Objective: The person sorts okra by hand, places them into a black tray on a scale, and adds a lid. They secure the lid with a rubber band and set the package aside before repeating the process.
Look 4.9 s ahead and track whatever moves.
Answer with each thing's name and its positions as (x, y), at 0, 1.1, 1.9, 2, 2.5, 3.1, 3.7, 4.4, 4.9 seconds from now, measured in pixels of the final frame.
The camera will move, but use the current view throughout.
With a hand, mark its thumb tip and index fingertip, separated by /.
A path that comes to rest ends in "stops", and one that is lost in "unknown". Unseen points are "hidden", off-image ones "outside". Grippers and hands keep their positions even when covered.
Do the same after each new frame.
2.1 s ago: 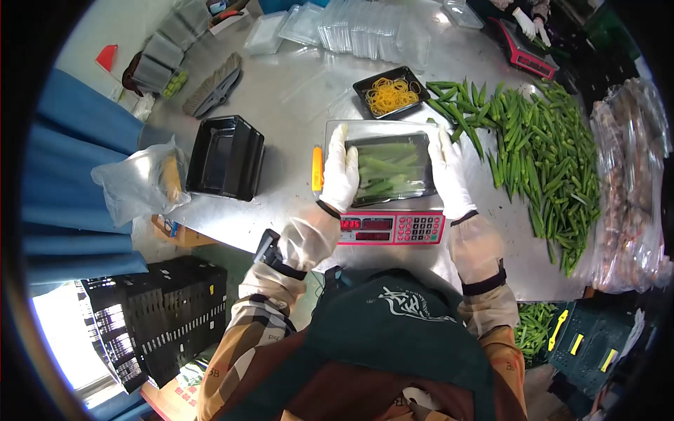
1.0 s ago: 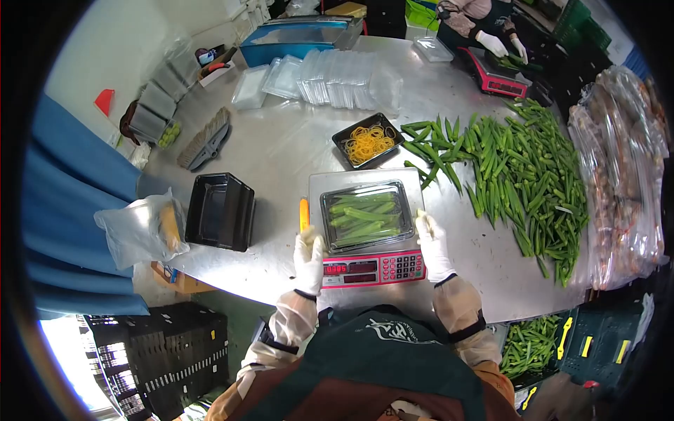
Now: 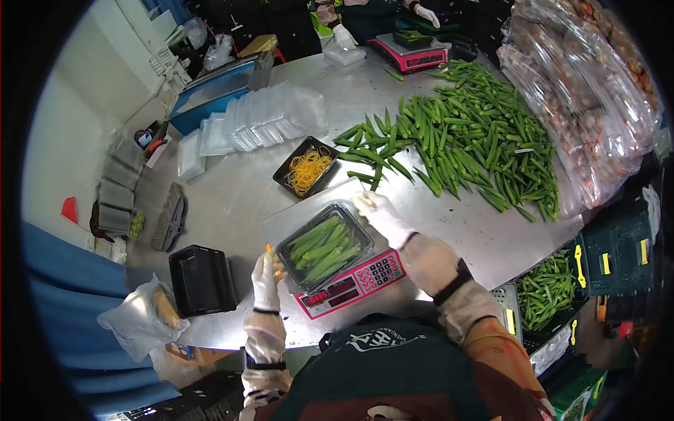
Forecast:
lidded black tray of okra: (323, 247) (308, 233) (247, 188) (248, 190) (240, 193) (234, 194) (268, 194) (232, 214) (233, 210)
left hand: (272, 256)/(277, 254) (284, 252)/(287, 243) (245, 211)/(245, 202) (247, 214)/(245, 204) (243, 215)/(236, 207) (234, 217)/(234, 208) (250, 224)/(263, 209) (217, 250)/(231, 229) (222, 243)/(234, 226)
right hand: (355, 204)/(354, 205) (281, 168)/(287, 178) (307, 164)/(304, 159) (308, 167)/(304, 160) (318, 177)/(317, 171) (304, 161)/(305, 157) (295, 187)/(286, 192) (299, 151)/(298, 149) (303, 147)/(303, 147)

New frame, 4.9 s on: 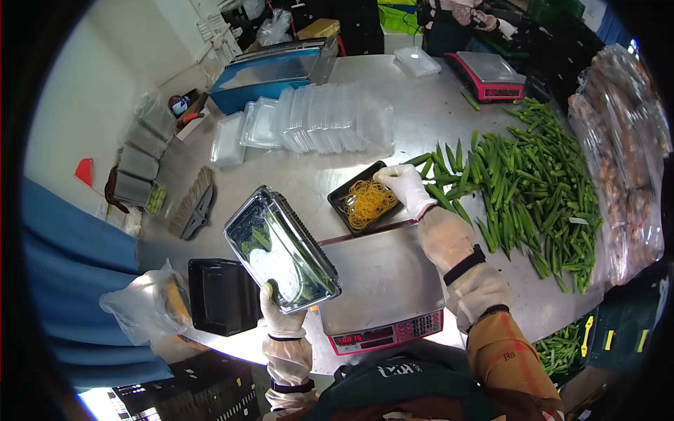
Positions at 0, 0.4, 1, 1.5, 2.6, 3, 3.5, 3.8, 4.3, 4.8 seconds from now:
lidded black tray of okra: (281, 249) (297, 242) (354, 289) (411, 308) (450, 297) (398, 134) (407, 99) stops
yellow rubber band: (375, 180) (361, 196) (474, 268) (557, 325) (508, 339) (471, 155) hidden hidden hidden hidden
bunch of green okra: hidden hidden hidden hidden hidden hidden (536, 232) (540, 247) (513, 288) (514, 300)
left hand: (264, 286)/(278, 262) (276, 279)/(291, 251) (353, 347)/(379, 321) (458, 382)/(468, 349) (507, 338)/(500, 331) (460, 157)/(457, 157) (536, 214)/(532, 200) (524, 258)/(539, 239) (489, 318)/(506, 296) (474, 337)/(478, 315)
right hand: (374, 177)/(373, 176) (365, 199)/(361, 197) (431, 320)/(422, 310) (570, 331)/(548, 323) (540, 388)/(544, 372) (564, 314)/(559, 307) (588, 246)/(598, 242) (568, 267)/(580, 250) (505, 322)/(514, 298) (516, 334)/(528, 313)

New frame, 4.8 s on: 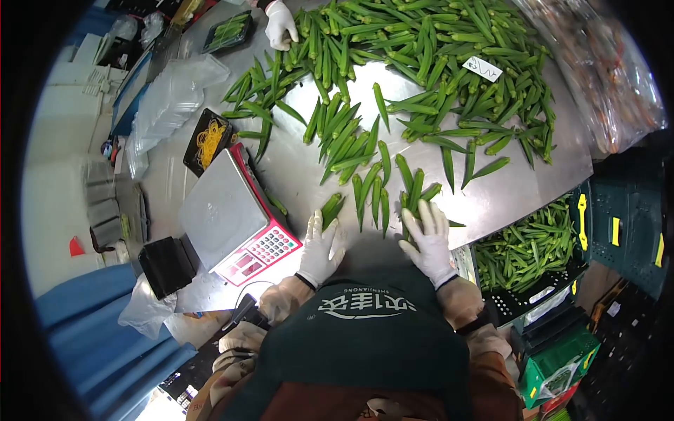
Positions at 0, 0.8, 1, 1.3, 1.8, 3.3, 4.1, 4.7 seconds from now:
bunch of green okra: (374, 195) (360, 194) (360, 194) (360, 194) (386, 186) (365, 208) (375, 213) (375, 211)
green okra pod: (331, 207) (323, 210) (324, 212) (334, 217) hidden (317, 225) (317, 225) (316, 210)
left hand: (342, 249)/(337, 221) (332, 248)/(333, 227) (325, 246)/(320, 225) (315, 209)/(301, 188) (390, 185)/(387, 146) (325, 263)/(323, 252) (361, 229)/(361, 210) (333, 212)/(333, 205)
right hand: (410, 240)/(413, 208) (392, 227)/(389, 207) (360, 234)/(357, 215) (351, 231)/(354, 209) (495, 262)/(521, 241) (445, 211)/(447, 198) (381, 214)/(377, 201) (445, 243)/(443, 237)

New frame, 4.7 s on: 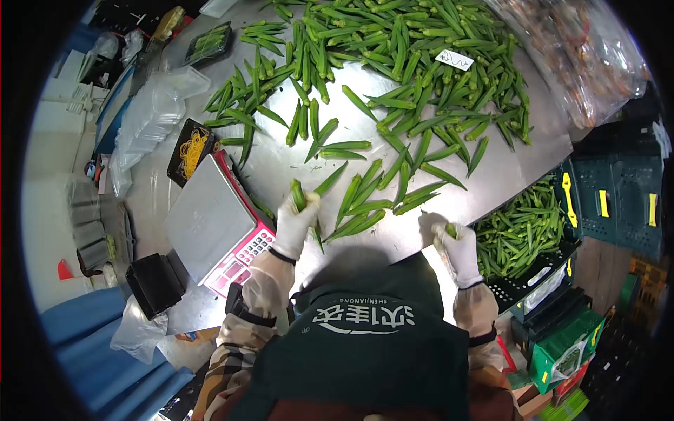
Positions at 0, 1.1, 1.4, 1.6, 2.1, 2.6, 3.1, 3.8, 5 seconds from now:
black plastic tray: (155, 284) (155, 284) (155, 284) (155, 284) (155, 284) (155, 284) (152, 281) (137, 241) (209, 235)
bunch of green okra: (363, 202) (357, 206) (367, 207) (361, 206) (357, 193) (373, 195) (372, 200) (276, 197) (214, 237)
small handful of okra: (419, 198) (426, 207) (402, 178) (408, 181) (392, 166) (375, 192) (352, 206) (210, 232) hidden
green okra pod: (303, 205) (311, 218) (311, 218) (311, 218) (311, 218) (311, 218) (311, 218) (311, 218) (320, 214)
left hand: (321, 206)/(320, 199) (349, 233)/(343, 219) (368, 237)/(368, 222) (351, 226)/(350, 207) (350, 197)/(343, 184) (375, 229)/(352, 185) (133, 272)/(128, 278) (148, 276)/(146, 274) (319, 236)/(312, 209)
right hand: (436, 229)/(433, 224) (424, 214)/(429, 197) (399, 187)/(410, 172) (403, 193)/(412, 178) (387, 179)/(396, 167) (364, 198)/(359, 185) (381, 191)/(333, 186) (230, 220)/(234, 191) (356, 165)/(359, 149)

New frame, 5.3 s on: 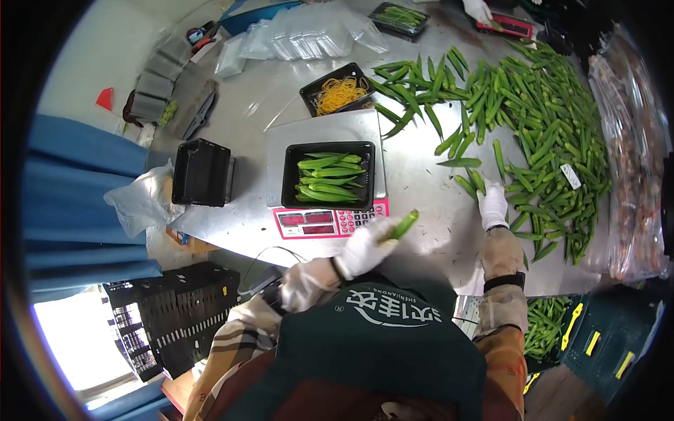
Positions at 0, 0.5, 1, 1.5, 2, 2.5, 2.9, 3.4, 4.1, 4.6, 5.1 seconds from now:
clear plastic lid: hidden hidden hidden hidden hidden (240, 90) (272, 160) (317, 170) (324, 170) (327, 170) (334, 177)
green okra pod: (401, 226) (318, 187) hidden hidden hidden hidden hidden hidden hidden hidden hidden
pair of okra pods: (473, 184) (316, 160) hidden hidden hidden hidden hidden hidden hidden hidden hidden
left hand: (394, 242)/(403, 219) (305, 195)/(314, 182) (209, 206)/(204, 198) (217, 171)/(206, 159) (220, 146)/(215, 137) (246, 114)/(244, 110) (235, 143)/(247, 146) (284, 147)/(288, 137) (275, 153)/(274, 142) (284, 206)/(289, 197) (280, 157)/(289, 157)
right hand: (480, 196)/(486, 183) (334, 169)/(331, 150) (416, 180)/(414, 170) (322, 187)/(318, 152) (305, 189)/(296, 157) (370, 175)/(367, 148) (317, 142)/(337, 94) (359, 161)/(368, 140) (377, 169)/(384, 154) (381, 198)/(377, 189) (363, 133)/(363, 141)

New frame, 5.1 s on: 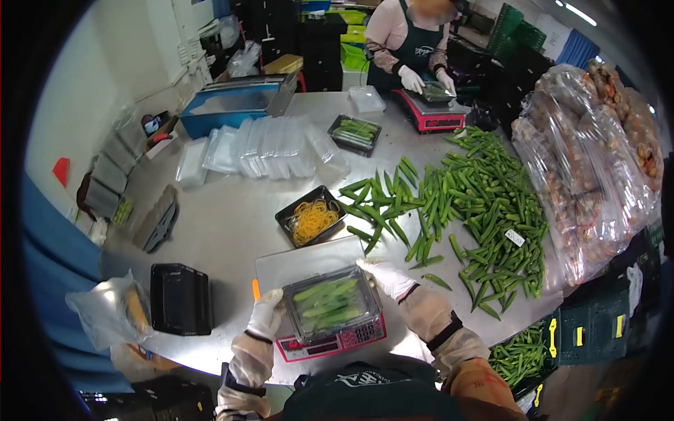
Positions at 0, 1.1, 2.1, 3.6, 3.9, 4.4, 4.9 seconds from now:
black plastic tray: (332, 303) (253, 245) (349, 318) (395, 153) stops
clear plastic lid: (332, 301) (250, 243) (346, 317) (396, 151) stops
black plastic tray: (179, 299) (179, 299) (179, 299) (181, 297) (185, 295) (329, 285) (395, 291)
yellow rubber band: hidden (320, 215) (358, 273) hidden (396, 151) stops
bunch of green okra: (329, 303) (255, 251) (340, 322) (394, 152) stops
green okra pod: (437, 281) (437, 281) (437, 281) (437, 281) (437, 281) (437, 281) (450, 295)
left hand: (279, 290)/(285, 288) (244, 268)/(249, 257) (317, 299)/(327, 278) (180, 303)/(180, 305) (155, 302)/(154, 301) (323, 313)/(327, 294) (437, 295)/(446, 280)
right hand: (356, 261)/(357, 268) (317, 212)/(318, 211) (394, 269)/(360, 250) (406, 225)/(400, 222) (442, 291)/(436, 288) (445, 311)/(446, 302) (454, 300)/(455, 292)

